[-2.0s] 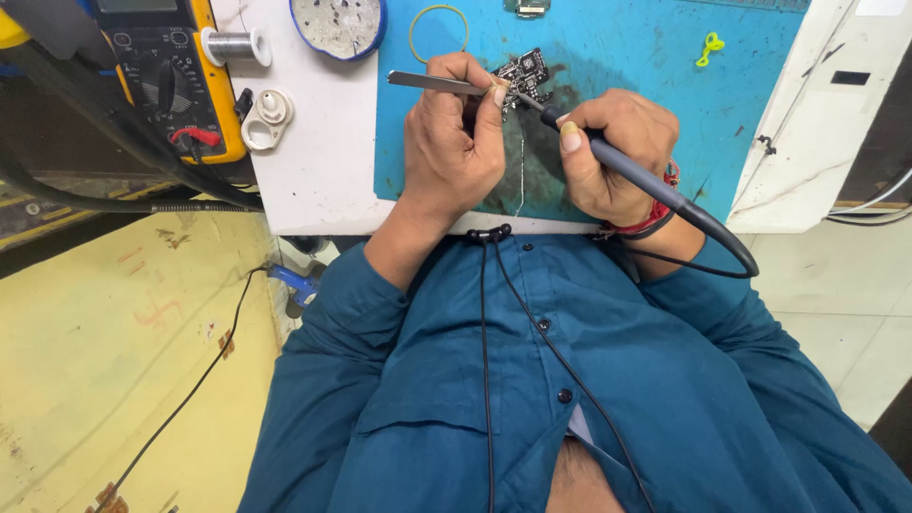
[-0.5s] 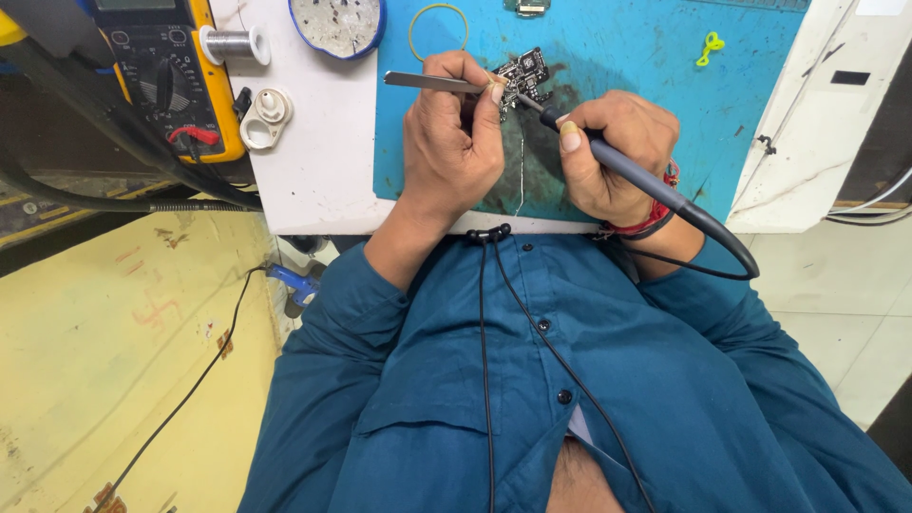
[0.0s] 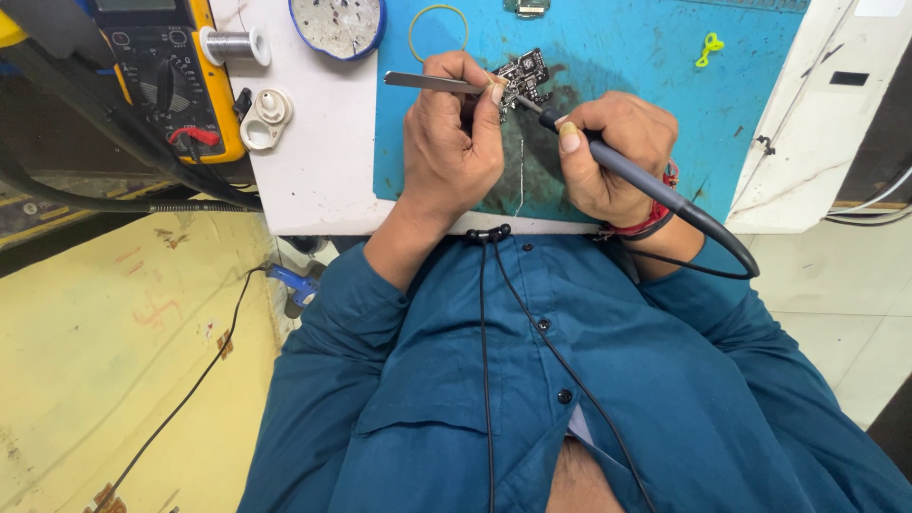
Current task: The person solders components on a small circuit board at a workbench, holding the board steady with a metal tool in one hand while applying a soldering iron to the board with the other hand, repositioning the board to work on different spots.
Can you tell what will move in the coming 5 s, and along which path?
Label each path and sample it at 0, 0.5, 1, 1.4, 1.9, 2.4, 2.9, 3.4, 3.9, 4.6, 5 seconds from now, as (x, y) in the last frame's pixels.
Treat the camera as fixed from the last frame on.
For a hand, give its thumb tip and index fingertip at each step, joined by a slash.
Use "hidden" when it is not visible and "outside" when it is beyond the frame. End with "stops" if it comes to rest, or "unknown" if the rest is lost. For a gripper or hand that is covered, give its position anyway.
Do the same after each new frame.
gray soldering iron: (604, 154) (604, 153) (603, 153) (601, 151) (560, 122) (609, 153) (606, 158) stops
right hand: (564, 123)/(572, 129) (565, 120)/(573, 127) (565, 121)/(571, 127) (565, 118)/(567, 100) (527, 109)/(539, 67) (579, 121)/(587, 122) (570, 122)/(577, 126) stops

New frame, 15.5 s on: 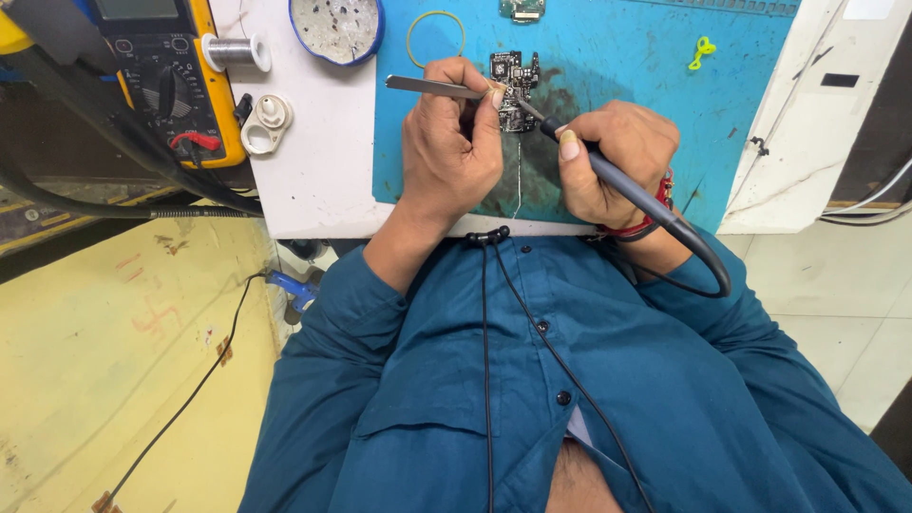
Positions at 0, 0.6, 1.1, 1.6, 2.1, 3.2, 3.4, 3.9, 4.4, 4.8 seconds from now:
gray soldering iron: (601, 168) (601, 169) (602, 169) (599, 169) (599, 168) (598, 167) (596, 169) (594, 170) (597, 174) (562, 111)
right hand: (565, 131)/(573, 135) (566, 134)/(572, 135) (566, 131)/(574, 136) (562, 134)/(570, 135) (561, 134)/(567, 135) (562, 132)/(569, 132) (561, 135)/(567, 137) (557, 135)/(562, 135) (558, 140)/(565, 142) (520, 120)/(544, 78)

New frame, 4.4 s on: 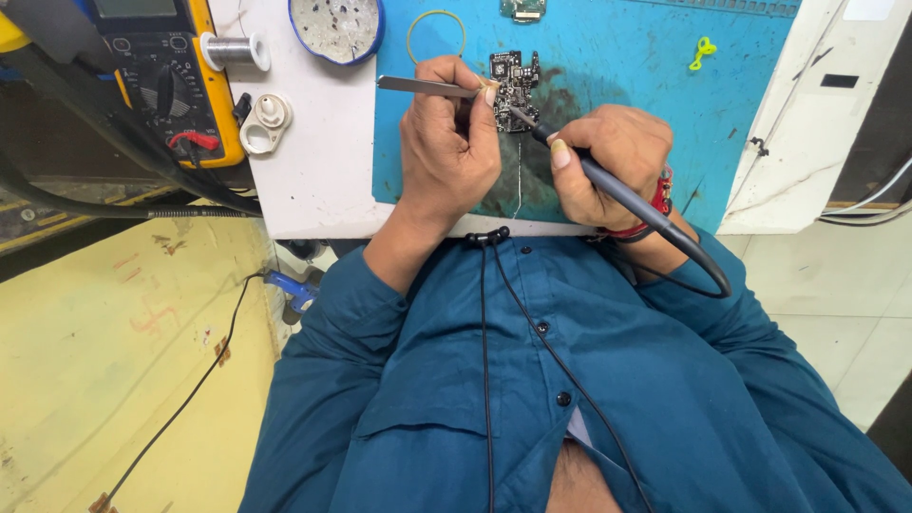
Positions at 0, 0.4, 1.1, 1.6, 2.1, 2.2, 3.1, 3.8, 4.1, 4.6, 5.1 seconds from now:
gray soldering iron: (597, 174) (562, 111) (562, 111) (580, 126) (589, 160) (589, 161) (590, 161) (590, 161) (589, 160) (589, 160) (601, 139)
right hand: (558, 140)/(565, 142) (520, 120)/(544, 77) (530, 121)/(551, 79) (553, 108)/(577, 82) (557, 134)/(567, 134) (555, 135)/(567, 134) (557, 133)/(568, 133) (558, 131)/(567, 131) (557, 131)/(565, 129) (557, 130)/(566, 127) (562, 129)/(583, 104)

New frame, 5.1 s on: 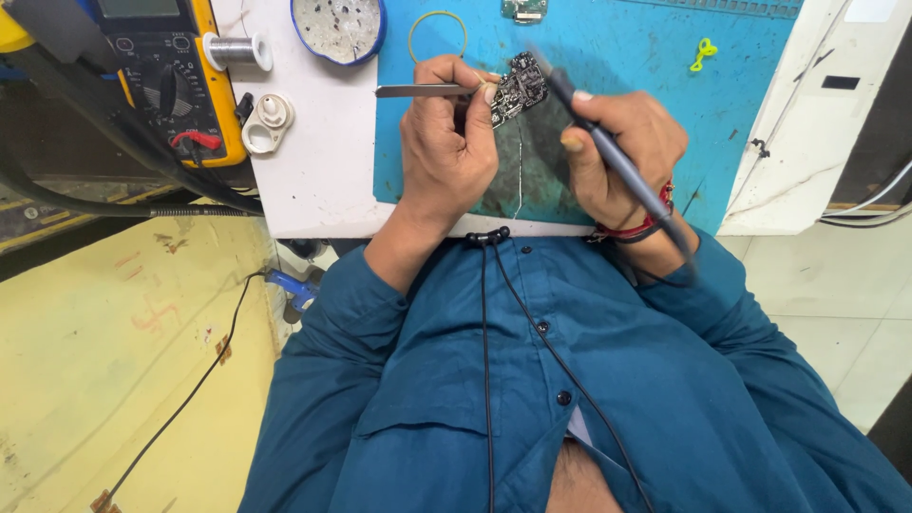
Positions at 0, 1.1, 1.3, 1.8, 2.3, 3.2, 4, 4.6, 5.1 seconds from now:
gray soldering iron: (601, 140) (593, 155) (591, 155) (590, 155) (599, 157) (593, 159) (614, 164) (596, 159) (597, 158)
right hand: (563, 130)/(584, 105) (553, 125)/(567, 119) (552, 126)/(563, 120) (554, 123)/(563, 120) (562, 123)/(571, 123) (557, 121)/(566, 122) (587, 130)/(592, 137) (561, 123)/(570, 128) (560, 122)/(570, 127)

